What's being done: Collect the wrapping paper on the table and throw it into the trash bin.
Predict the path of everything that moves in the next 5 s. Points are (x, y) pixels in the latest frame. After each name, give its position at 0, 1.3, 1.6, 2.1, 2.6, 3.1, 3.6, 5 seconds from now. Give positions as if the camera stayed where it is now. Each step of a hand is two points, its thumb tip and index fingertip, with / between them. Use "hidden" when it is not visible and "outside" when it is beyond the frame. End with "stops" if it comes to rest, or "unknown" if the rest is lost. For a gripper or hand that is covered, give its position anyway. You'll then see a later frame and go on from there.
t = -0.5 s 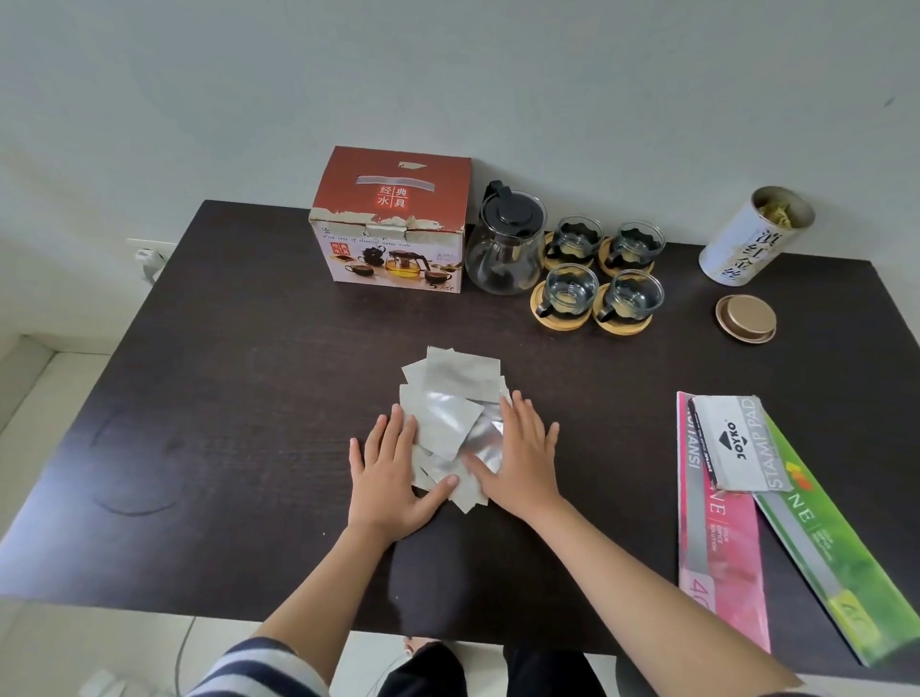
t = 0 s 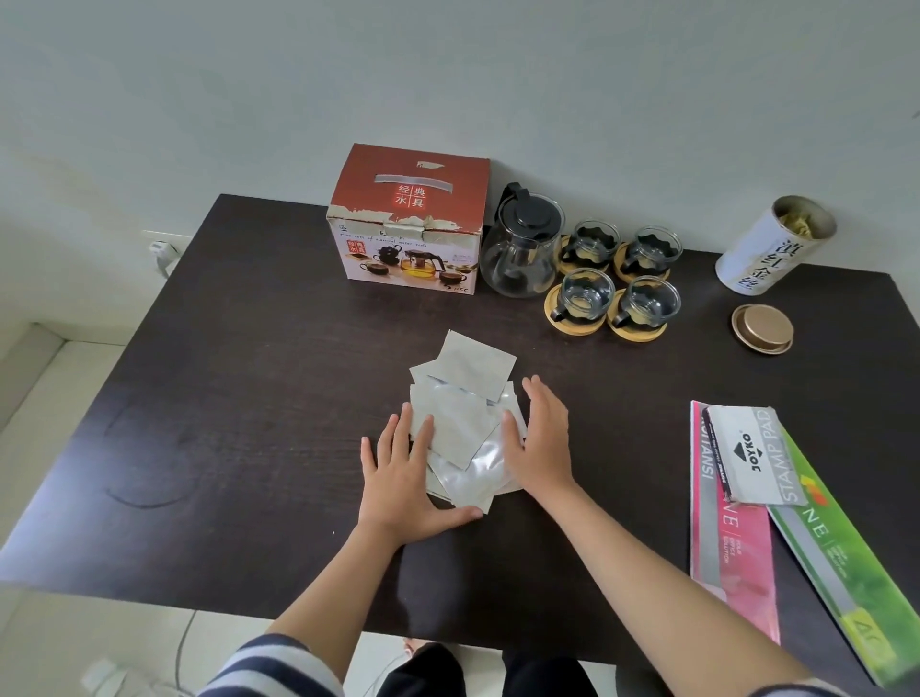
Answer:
pile of silver foil wrappers: (463, 421) (459, 436) (460, 439) (462, 443) (453, 442) (459, 438) (482, 441) (664, 692)
left hand: (483, 509)/(428, 419) (479, 490)/(422, 420) (482, 497)/(406, 413) (483, 502)/(412, 415) (486, 515)/(414, 420) (475, 509)/(404, 411) (485, 486)/(465, 476) outside
right hand: (508, 409)/(525, 380) (445, 381)/(447, 353) (446, 413)/(448, 367) (486, 404)/(500, 373) (454, 445)/(478, 417) (467, 473)/(474, 451) (508, 501)/(520, 477) outside

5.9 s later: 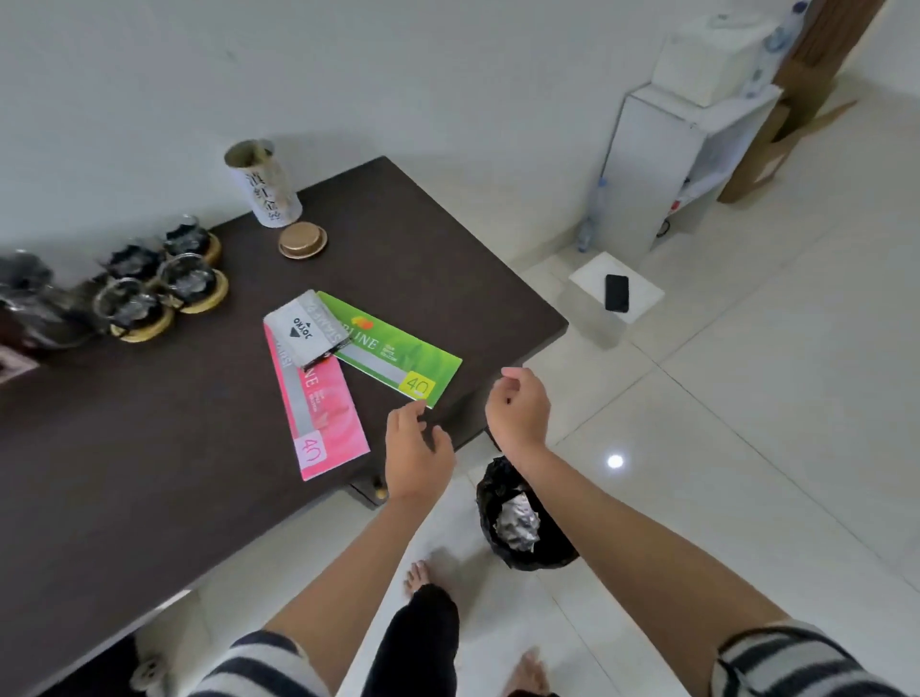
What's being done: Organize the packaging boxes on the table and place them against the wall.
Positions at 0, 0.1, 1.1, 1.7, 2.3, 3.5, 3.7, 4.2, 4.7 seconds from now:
stack of flattened green, pink and grey packaging boxes: (342, 371) (342, 371) (344, 391) (327, 395) (325, 391) (323, 352) (349, 299) (382, 219) (382, 221)
left hand: (436, 429)/(424, 406) (400, 409)/(384, 389) (290, 347)/(269, 360) (294, 349)/(278, 349) (288, 337)/(276, 335) (274, 316)/(266, 320) (304, 260)/(296, 267) (344, 183)/(343, 191) (347, 189)/(344, 192)
right hand: (501, 389)/(498, 375) (460, 362)/(461, 348) (313, 317)/(337, 319) (319, 337)/(329, 345) (307, 333)/(307, 333) (306, 303)/(299, 301) (335, 251)/(326, 254) (368, 178)/(373, 184) (370, 182)/(374, 175)

